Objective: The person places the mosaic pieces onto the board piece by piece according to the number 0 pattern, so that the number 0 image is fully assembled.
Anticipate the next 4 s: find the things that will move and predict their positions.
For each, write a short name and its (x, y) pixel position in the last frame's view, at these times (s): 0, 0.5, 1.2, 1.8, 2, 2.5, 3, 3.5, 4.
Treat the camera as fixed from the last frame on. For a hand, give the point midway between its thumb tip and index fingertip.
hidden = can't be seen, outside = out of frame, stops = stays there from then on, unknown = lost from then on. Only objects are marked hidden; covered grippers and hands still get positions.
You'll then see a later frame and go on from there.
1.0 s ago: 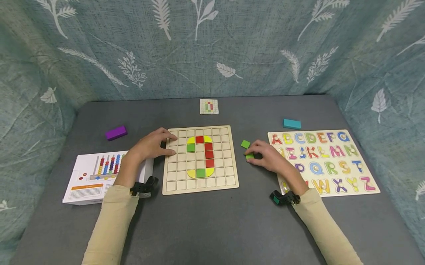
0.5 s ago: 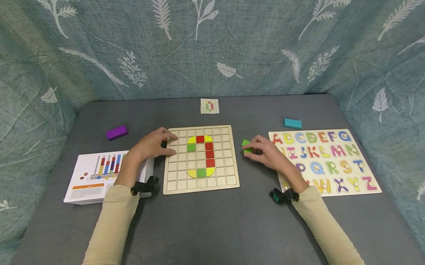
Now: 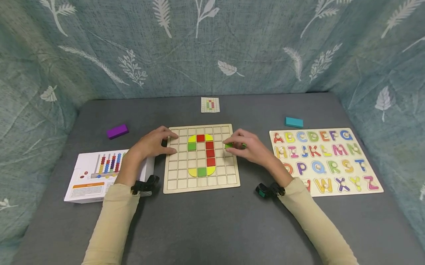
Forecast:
green square mosaic tile: (228, 146) (199, 151) (191, 153) stops
right hand: (218, 148) (190, 153) (181, 157) (183, 159) (188, 158) (231, 143) (234, 142) (233, 146) (233, 142)

